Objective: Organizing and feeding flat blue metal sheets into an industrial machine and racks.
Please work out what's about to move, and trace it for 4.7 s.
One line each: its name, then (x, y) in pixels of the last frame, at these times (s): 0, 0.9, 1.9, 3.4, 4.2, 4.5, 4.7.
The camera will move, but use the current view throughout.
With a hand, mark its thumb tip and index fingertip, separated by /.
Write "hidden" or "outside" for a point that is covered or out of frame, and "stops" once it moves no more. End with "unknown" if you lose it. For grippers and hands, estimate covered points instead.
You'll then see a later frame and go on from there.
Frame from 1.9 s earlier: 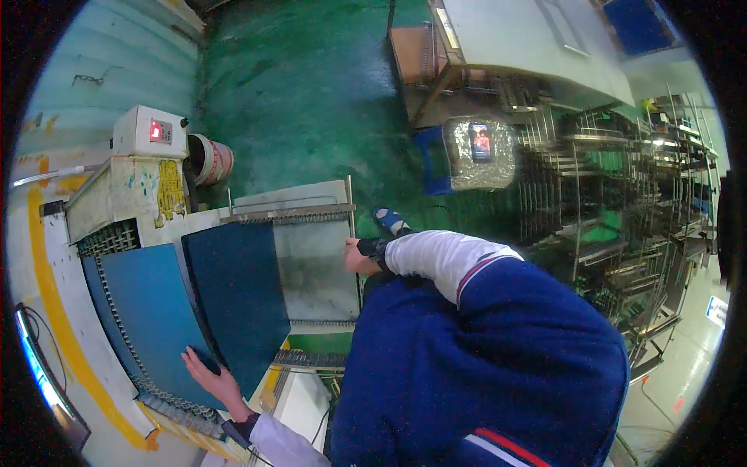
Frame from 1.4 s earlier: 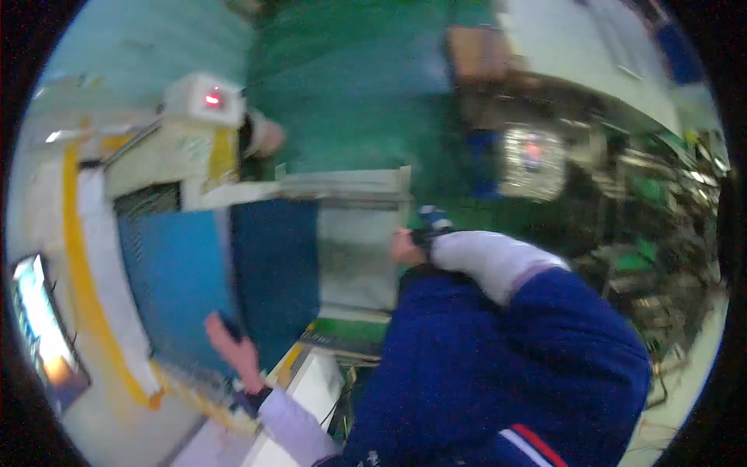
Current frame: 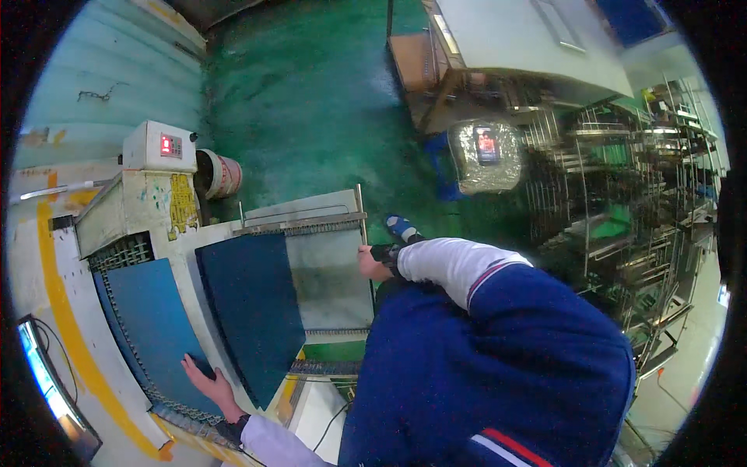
left hand: (215, 372)/(187, 356) (217, 353)/(189, 354) (257, 347)/(229, 346) (267, 346)/(234, 345) (251, 347)/(227, 344) (259, 348)/(229, 344) (259, 347)/(231, 343)

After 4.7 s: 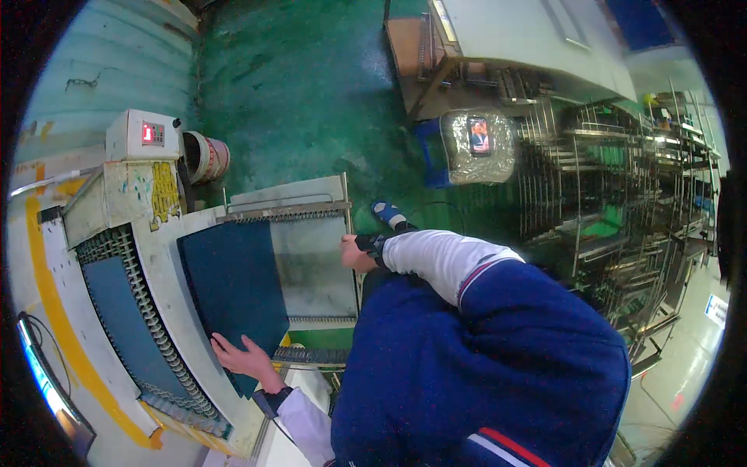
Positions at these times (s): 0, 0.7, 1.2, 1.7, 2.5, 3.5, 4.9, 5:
flat blue metal sheet: hidden (199, 302) (196, 298) (186, 320) (134, 381) (214, 329) (170, 325) (169, 325)
left hand: (241, 337)/(213, 334) (209, 341)/(205, 337) (212, 335)/(209, 330) (194, 360)/(189, 362) outside/(139, 462) (166, 365)/(153, 359) (238, 371)/(206, 352) (237, 371)/(205, 352)
right hand: (357, 262)/(356, 261) (352, 249)/(353, 252) (356, 257)/(356, 257) (353, 254)/(354, 252) (221, 304)/(216, 282) (269, 323)/(262, 316) (304, 308)/(311, 306) (311, 304)/(318, 301)

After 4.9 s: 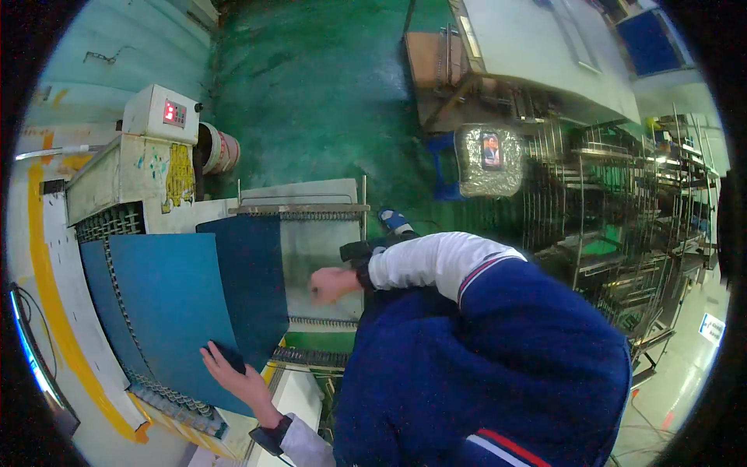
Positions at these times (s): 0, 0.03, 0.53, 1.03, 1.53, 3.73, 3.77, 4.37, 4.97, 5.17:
flat blue metal sheet: (173, 313) (172, 313) (167, 310) (172, 316) (163, 313) (152, 343) (154, 344) (155, 350) (145, 354) (145, 354)
left hand: (242, 367)/(210, 344) (241, 367)/(210, 344) (235, 363)/(204, 340) (234, 361)/(200, 340) (222, 359)/(194, 337) (205, 328)/(173, 325) (203, 325)/(172, 323) (192, 326)/(166, 320) (253, 343)/(226, 348) (253, 345)/(228, 348)
right hand: (315, 306)/(321, 304) (322, 303)/(328, 300) (363, 277)/(365, 272) (373, 269)/(374, 264) (373, 269)/(373, 265) (266, 302)/(253, 305) (254, 309)/(239, 313) (238, 310)/(216, 319) (228, 315)/(214, 322) (228, 314)/(215, 318)

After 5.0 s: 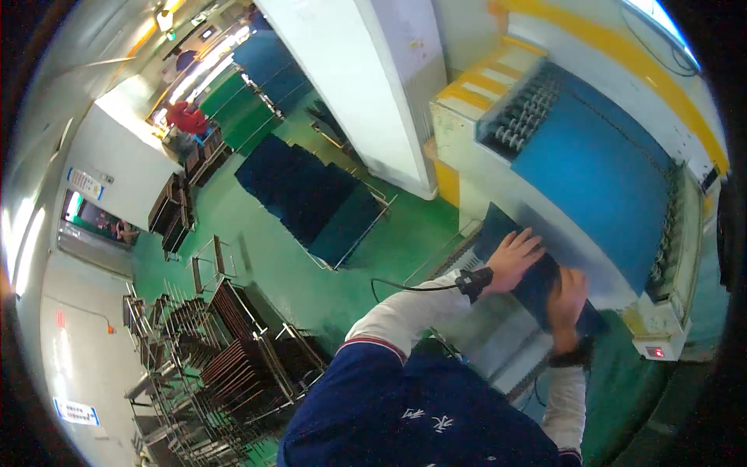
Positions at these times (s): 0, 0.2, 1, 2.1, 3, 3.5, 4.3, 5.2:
flat blue metal sheet: hidden hidden hidden hidden hidden (550, 251) (688, 198) (567, 264)
left hand: (522, 269)/(542, 249) (522, 270)/(541, 250) (534, 267)/(548, 245) (534, 259)/(533, 251) (529, 276)/(538, 266) (533, 281)/(543, 265) (524, 275)/(544, 254) (498, 300)/(510, 284)
right hand: (557, 283)/(564, 266) (557, 282)/(564, 266) (558, 273)/(565, 255) (547, 276)/(553, 266) (554, 267)/(557, 264) (560, 266)/(565, 258) unknown

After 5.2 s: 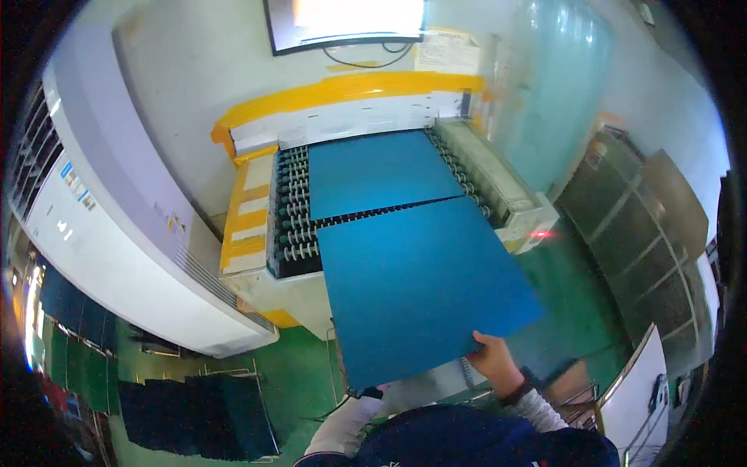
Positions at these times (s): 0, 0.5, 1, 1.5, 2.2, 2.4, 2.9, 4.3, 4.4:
flat blue metal sheet: (420, 286) (401, 274) (405, 267) (408, 263) (410, 254) (410, 251) (407, 247) (402, 239) (402, 238)
left hand: (406, 357)/(400, 341) (399, 369)/(401, 363) (384, 352)/(392, 344) (381, 348)/(385, 338) (376, 341)/(382, 331) (375, 339)/(381, 329) (372, 334)/(377, 327) (364, 317)/(371, 314) (363, 316)/(372, 320)
right hand: (469, 345)/(465, 339) (449, 331)/(443, 326) (449, 321)/(445, 316) (446, 316)/(443, 316) (439, 311)/(438, 310) (439, 310)/(438, 309) (436, 306)/(433, 308) (430, 291)/(427, 293) (429, 291)/(427, 292)

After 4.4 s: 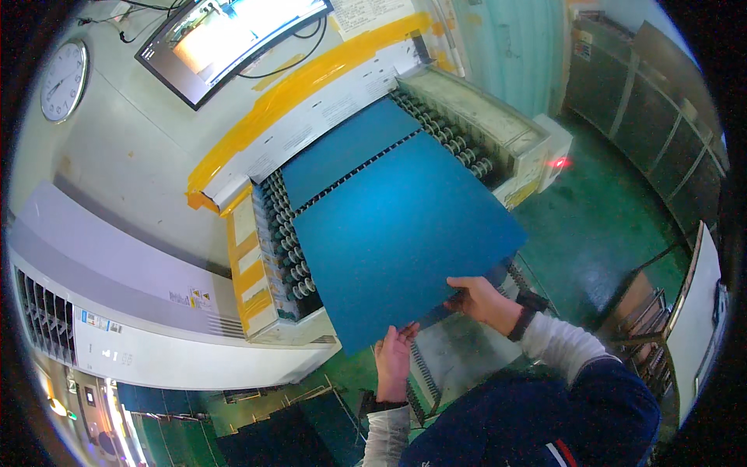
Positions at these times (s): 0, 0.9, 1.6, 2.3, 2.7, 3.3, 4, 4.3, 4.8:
flat blue metal sheet: (403, 233) (392, 227) (371, 219) stops
stack of dark blue metal sheets: hidden (432, 309) (432, 309) (436, 305) (421, 313) (429, 301) (408, 321) (399, 323) (390, 330)
left hand: (390, 328)/(400, 328) (385, 323)/(394, 321) (380, 335)/(362, 327) (374, 328)/(366, 328) (375, 325)/(365, 325) (368, 309)/(351, 310) (354, 337)/(343, 342) (348, 343)/(334, 347) (359, 350)/(332, 340)
right hand: (449, 280)/(448, 281) (444, 280)/(437, 287) (454, 291)/(449, 279) (456, 288)/(457, 284) (454, 283)/(457, 277) (469, 244)/(463, 235) (458, 257)/(452, 248) (453, 259)/(447, 249) (439, 285)/(441, 278)

